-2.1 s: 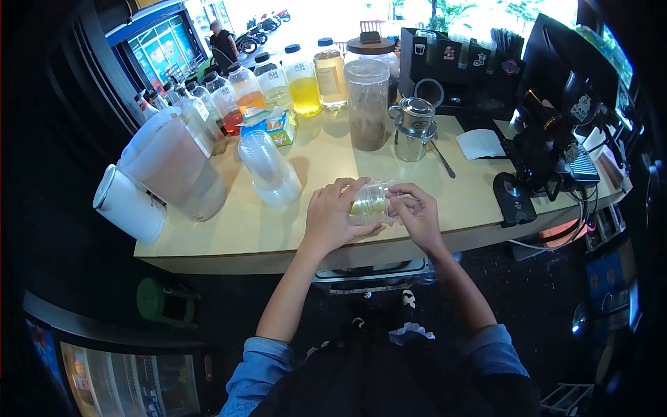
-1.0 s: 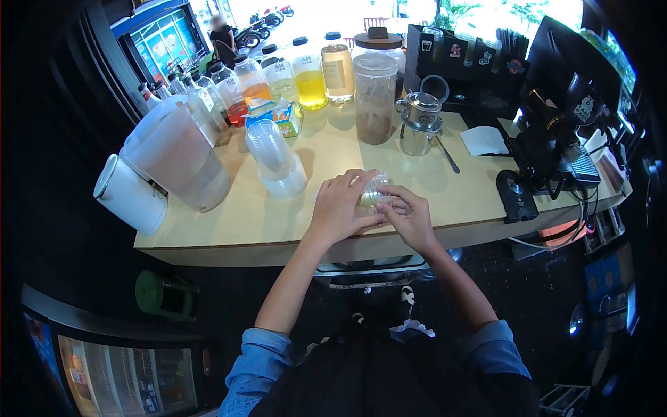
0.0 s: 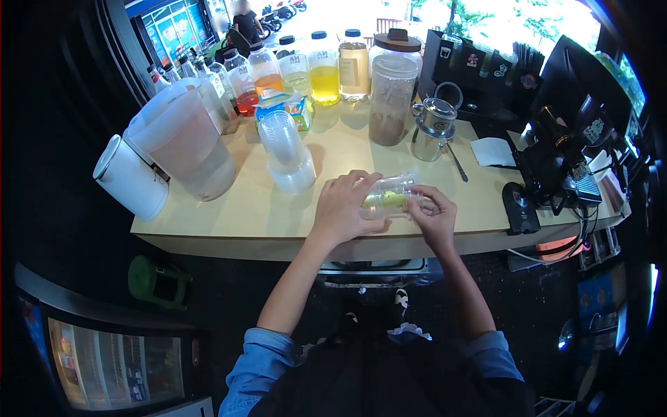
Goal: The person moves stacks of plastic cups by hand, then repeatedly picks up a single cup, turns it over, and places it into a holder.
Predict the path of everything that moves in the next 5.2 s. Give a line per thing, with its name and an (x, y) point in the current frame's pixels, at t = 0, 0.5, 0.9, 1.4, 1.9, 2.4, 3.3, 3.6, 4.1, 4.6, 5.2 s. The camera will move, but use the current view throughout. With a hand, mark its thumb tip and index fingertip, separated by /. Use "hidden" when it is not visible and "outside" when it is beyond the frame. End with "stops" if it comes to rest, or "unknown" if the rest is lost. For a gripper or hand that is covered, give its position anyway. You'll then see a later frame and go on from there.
stack of clear plastic cups: (388, 198) (388, 199) (386, 199) (378, 199) (385, 196) (383, 197) (365, 204) (368, 204) (371, 195) (373, 180) (414, 161)
left hand: (383, 220)/(380, 178) (383, 217)/(381, 184) (387, 222)/(383, 179) (378, 225)/(373, 179) (367, 222)/(364, 183) (367, 218)/(363, 184) (349, 228)/(332, 187) (356, 228)/(340, 184) (367, 211)/(335, 170) (387, 186)/(358, 153) (433, 174)/(402, 134)
right hand: (408, 203)/(408, 190) (408, 202)/(402, 184) (398, 205)/(394, 187) (382, 209)/(383, 193) (406, 204)/(407, 187) (401, 214)/(398, 189) (391, 209)/(391, 187) (394, 213)/(395, 187) (393, 211)/(406, 170) (385, 199)/(410, 174) (425, 198)/(438, 161)

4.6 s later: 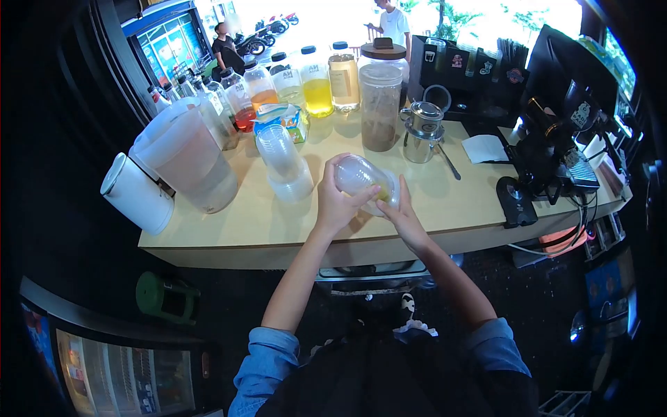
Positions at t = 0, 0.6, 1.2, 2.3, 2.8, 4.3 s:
stack of clear plastic cups: (366, 183) (400, 163) (428, 19) (440, 39) (439, 42) (435, 45)
left hand: (378, 188)/(349, 159) (421, 172)/(389, 138) (443, 16)/outside (442, 49)/(434, 30) (440, 45)/(435, 31) (305, 200)/(262, 164)
right hand: (378, 201)/(401, 176) (416, 196)/(427, 161) (466, 54)/(473, 39) (459, 49)/(460, 32) (453, 53)/(445, 33) (288, 199)/(294, 157)

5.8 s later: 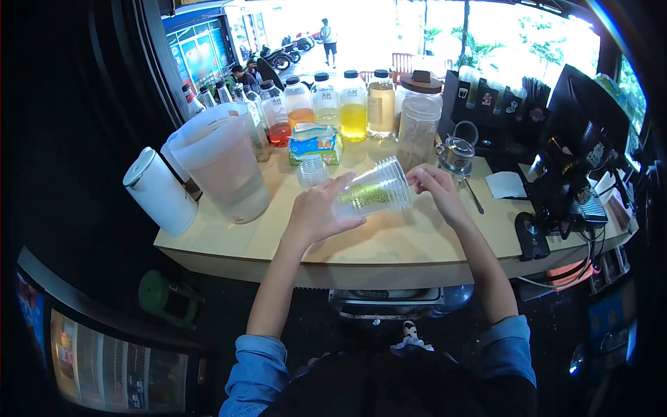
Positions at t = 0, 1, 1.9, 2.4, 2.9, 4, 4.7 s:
stack of clear plastic cups: (372, 190) (391, 221) (393, 225) (402, 223) (392, 224) (396, 223) (387, 223)
left hand: (360, 221)/(351, 174) (402, 239)/(391, 200) (400, 248)/(393, 207) (395, 243)/(393, 212) (396, 248)/(394, 205) (386, 237)/(386, 210) (387, 250)/(381, 203)
right hand: (418, 170)/(407, 178) (402, 212)/(401, 219) (406, 230)/(408, 218) (425, 234)/(418, 204) (400, 237)/(395, 216) (414, 237)/(408, 204) (388, 234)/(390, 215)

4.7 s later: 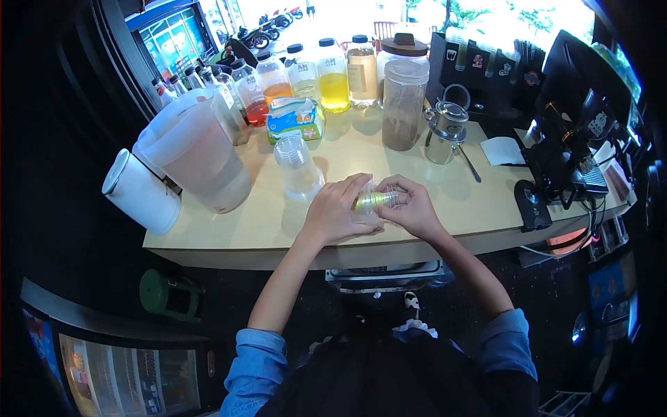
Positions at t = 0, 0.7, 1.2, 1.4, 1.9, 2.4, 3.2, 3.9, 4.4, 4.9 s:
stack of clear plastic cups: (376, 200) (383, 202) (375, 200) (374, 200) (381, 201) (390, 194) (381, 197) (402, 184) (437, 144) (480, 49)
left hand: (378, 230)/(368, 178) (372, 226)/(367, 190) (371, 231)/(363, 177) (374, 229)/(365, 179) (378, 227)/(372, 181) (371, 223)/(364, 179) (374, 227)/(366, 173) (394, 213)/(382, 169) (439, 155)/(407, 126) (498, 46)/(467, 23)
right hand: (378, 211)/(379, 190) (405, 213)/(396, 181) (384, 210)/(382, 191) (375, 212)/(376, 192) (383, 208)/(385, 191) (403, 198)/(404, 180) (392, 205)/(389, 184) (415, 191)/(418, 164) (463, 158)/(480, 121) (502, 72)/(507, 59)

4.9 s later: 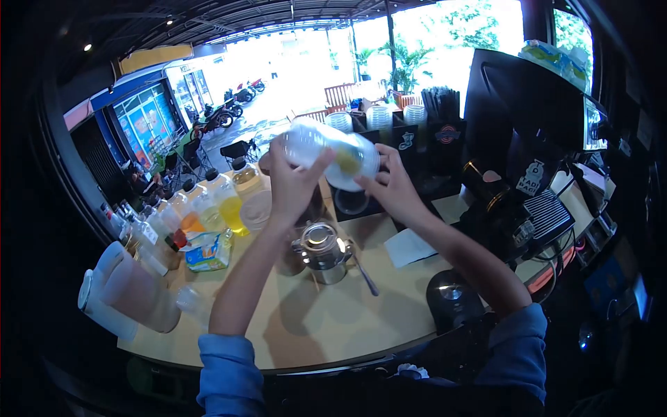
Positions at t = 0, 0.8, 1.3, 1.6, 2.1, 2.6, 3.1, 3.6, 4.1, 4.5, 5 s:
stack of clear plastic cups: (331, 153) (416, 96) (416, 106) (416, 106) (418, 112) stops
stack of clear plastic cups: (194, 303) (194, 303) (194, 303) (194, 303) (194, 303) (194, 303) (208, 303) (235, 286) (228, 293) (247, 314) (259, 336)
left hand: (332, 153)/(297, 134) (423, 90)/(401, 66) (423, 112)/(407, 90) (420, 115)/(404, 93) (402, 155)/(387, 152) (184, 277)/(177, 264) (214, 313)/(202, 292) (209, 295)/(214, 280) (219, 301)/(212, 285) (245, 323)/(232, 302) (263, 351)/(254, 319)
right hand: (356, 179)/(374, 148) (410, 186)/(408, 147) (413, 192)/(408, 159) (415, 197)/(410, 164) (392, 189)/(390, 168) (247, 319)/(253, 312) (237, 336)/(231, 316) (255, 293)/(251, 295) (259, 283)/(258, 281) (265, 309)/(263, 311) (278, 340)/(278, 339)

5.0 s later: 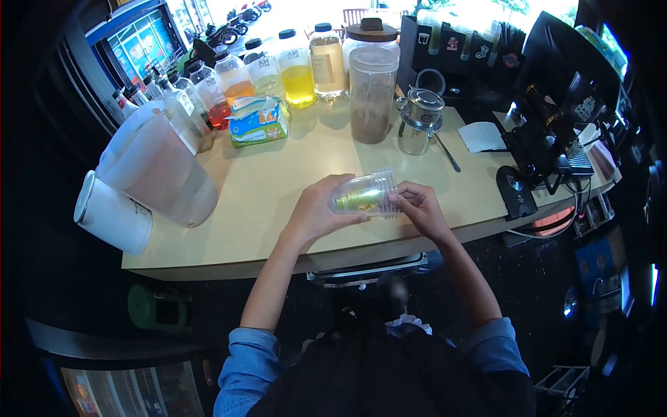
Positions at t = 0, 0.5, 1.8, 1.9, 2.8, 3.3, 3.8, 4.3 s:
stack of clear plastic cups: (363, 196) (365, 199) (379, 166) (386, 161) (482, 1) (473, 20) (473, 21) (480, 24)
left hand: (363, 218)/(351, 179) (366, 222)/(353, 180) (369, 180)/(340, 146) (377, 174)/(347, 139) (487, 1)/outside (479, 21)/outside (477, 33)/(462, 8) (473, 30)/(471, 11)
right hand: (392, 198)/(386, 200) (391, 206)/(387, 206) (411, 185)/(406, 175) (415, 184)/(410, 172) (494, 43)/(498, 33) (493, 41)/(494, 30) (473, 32)/(473, 13) (479, 35)/(476, 11)

